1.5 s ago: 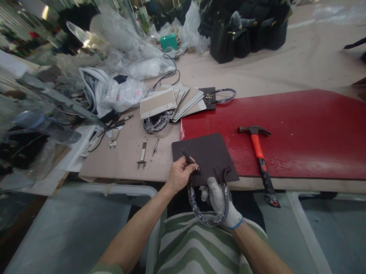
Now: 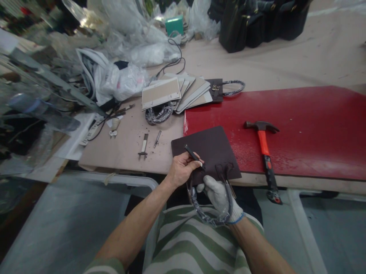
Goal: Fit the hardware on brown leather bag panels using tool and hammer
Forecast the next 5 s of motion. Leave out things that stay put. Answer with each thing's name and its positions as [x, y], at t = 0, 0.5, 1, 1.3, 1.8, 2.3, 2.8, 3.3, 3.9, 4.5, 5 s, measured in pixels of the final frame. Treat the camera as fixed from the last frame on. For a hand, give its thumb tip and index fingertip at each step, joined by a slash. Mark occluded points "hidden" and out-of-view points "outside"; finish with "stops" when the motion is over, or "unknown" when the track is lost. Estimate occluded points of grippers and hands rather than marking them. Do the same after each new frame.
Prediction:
claw hammer with orange handle: [265, 155] [265, 155] [265, 155] [265, 155] [265, 155] [265, 156] [319, 150] [258, 173] [257, 162] [256, 154] [256, 154]
brown leather bag panel with handle: [205, 155] [207, 156] [208, 153] [208, 149] [207, 149] [205, 150] [205, 150] [205, 150] [205, 150] [205, 148] [209, 148]
flat metal chisel: [193, 154] [195, 155] [201, 151] [205, 151] [209, 155] [212, 156] [213, 154] [212, 155] [214, 154] [162, 136] [170, 138]
left hand: [202, 163]/[200, 160] [203, 163]/[201, 160] [206, 159]/[207, 157] [207, 157]/[209, 155] [209, 160]/[211, 158] [210, 161]/[211, 159] [209, 161]/[211, 158] [209, 161]/[211, 158] [211, 161]/[212, 157] [168, 141]/[168, 144] [177, 148]/[177, 148]
right hand: [204, 175]/[200, 173] [205, 176]/[203, 189] [205, 167]/[201, 182] [205, 164]/[199, 174] [212, 189]/[216, 196] [262, 165]/[266, 163] [289, 161]/[279, 165] [283, 188]/[282, 184] unknown

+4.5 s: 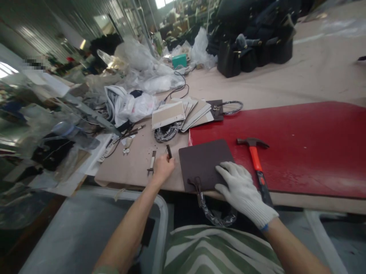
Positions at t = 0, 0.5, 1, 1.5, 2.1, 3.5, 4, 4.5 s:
claw hammer with orange handle: [258, 170] [258, 170] [258, 170] [258, 170] [258, 170] [260, 174] [259, 183] [257, 197]
flat metal chisel: [169, 153] [176, 155] stops
thin metal hole punch: [165, 155] [165, 155] [165, 155] [166, 151] [189, 160] [212, 169] [215, 170] [215, 172]
left hand: [175, 158]/[175, 160] [183, 164]/[183, 164] [154, 158]/[152, 159] [167, 156]/[166, 156] [193, 162]/[189, 159] [212, 172]/[217, 173] [214, 173]/[219, 173] [214, 173]/[220, 171]
right hand: [221, 182]/[218, 168] [223, 177]/[227, 165] [222, 177]/[226, 164] [222, 180]/[226, 165] [222, 182]/[226, 165] [259, 191]/[260, 185] unknown

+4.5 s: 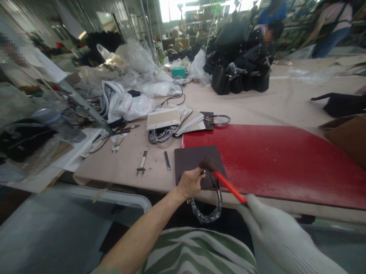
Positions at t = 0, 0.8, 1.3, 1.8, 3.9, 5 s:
claw hammer with orange handle: [237, 195] [253, 176] stops
brown leather bag panel with handle: [200, 167] [201, 166] [167, 164] [121, 161] hidden hidden
thin metal hole punch: [203, 173] [200, 169] hidden hidden hidden [157, 160]
left hand: [202, 175]/[207, 173] [199, 168]/[200, 169] [166, 162]/[169, 161] [168, 164]/[171, 161] [193, 161]/[193, 167] [220, 210]/[216, 214]
right hand: [251, 204]/[253, 208] [217, 196]/[218, 202] unknown

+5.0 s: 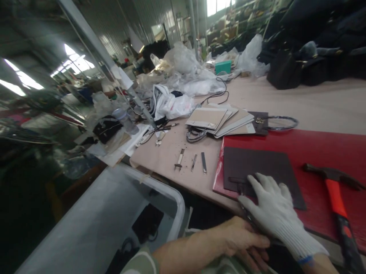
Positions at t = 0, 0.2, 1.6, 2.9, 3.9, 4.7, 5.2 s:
brown leather bag panel with metal clasp: [260, 175] [259, 175] [257, 173] [254, 178] [266, 193] [263, 189] [259, 188]
two-pronged metal punch: [180, 159] [180, 159] [221, 160] [221, 172] [218, 176] [214, 177] [215, 179]
left hand: [271, 244]/[264, 246] [199, 172]/[200, 174] [233, 167]/[226, 166] [232, 179]/[224, 177] [228, 190]/[227, 184] [225, 185]/[219, 181] [229, 191]/[224, 187]
right hand: [244, 192]/[250, 177] [243, 190]/[250, 177] [248, 228]/[241, 220] [250, 206]/[237, 206] [235, 208]/[232, 203] [236, 214]/[233, 197] [239, 215]/[233, 199]

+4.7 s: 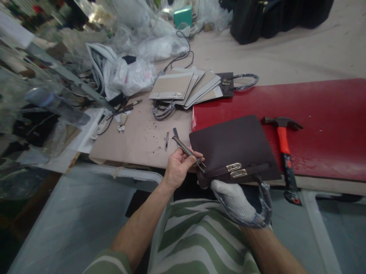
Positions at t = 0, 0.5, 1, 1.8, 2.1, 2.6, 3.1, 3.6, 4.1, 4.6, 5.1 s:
claw hammer with orange handle: [285, 153] [285, 153] [285, 153] [285, 153] [285, 153] [285, 153] [285, 153] [286, 152] [342, 131] [313, 150] [299, 159]
brown leather bag panel with metal clasp: [233, 150] [230, 149] [229, 152] [228, 156] [229, 154] [233, 135] [230, 140] stops
two-pronged metal punch: [188, 151] [188, 153] [190, 153] [190, 157] [191, 157] [199, 134] [200, 146] [205, 146] [207, 145] [208, 144] [205, 145]
left hand: [198, 156]/[193, 153] [202, 161]/[198, 157] [203, 162]/[200, 158] [202, 164]/[200, 160] [201, 167]/[201, 161] [203, 144]/[207, 140] [204, 151]/[208, 147] stops
right hand: [211, 180]/[208, 164] [214, 179]/[208, 165] [213, 178]/[209, 169] [213, 178]/[213, 185] [211, 177]/[211, 183] [207, 157]/[208, 160] [219, 175]/[216, 178] [281, 160]/[287, 158] [306, 141]/[292, 145] unknown

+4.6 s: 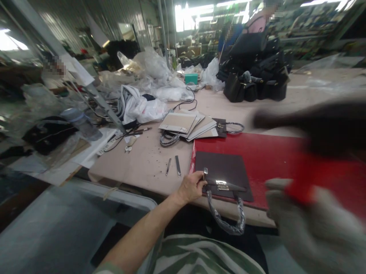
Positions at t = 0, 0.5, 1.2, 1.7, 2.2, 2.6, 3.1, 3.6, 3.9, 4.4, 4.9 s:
claw hammer with orange handle: [283, 189] [279, 198] [288, 199] stops
brown leather bag panel with metal clasp: [222, 174] [222, 174] [217, 181] [219, 180] [218, 178] [216, 178] [213, 178] [214, 180] [213, 181] [211, 178] [209, 172]
two-pronged metal punch: [205, 174] [203, 175] [195, 165] [214, 175] [222, 172] [220, 173] [221, 175] [221, 172] [221, 175] [225, 176] [224, 178]
left hand: [204, 182]/[207, 180] [203, 182]/[207, 178] [205, 175]/[206, 173] [222, 184]/[220, 184] [233, 180]/[229, 180] [231, 182]/[227, 182] [231, 185]/[229, 184] [232, 183]/[229, 182] [231, 187]/[231, 185] [230, 186]/[234, 184] [226, 187]/[231, 183]

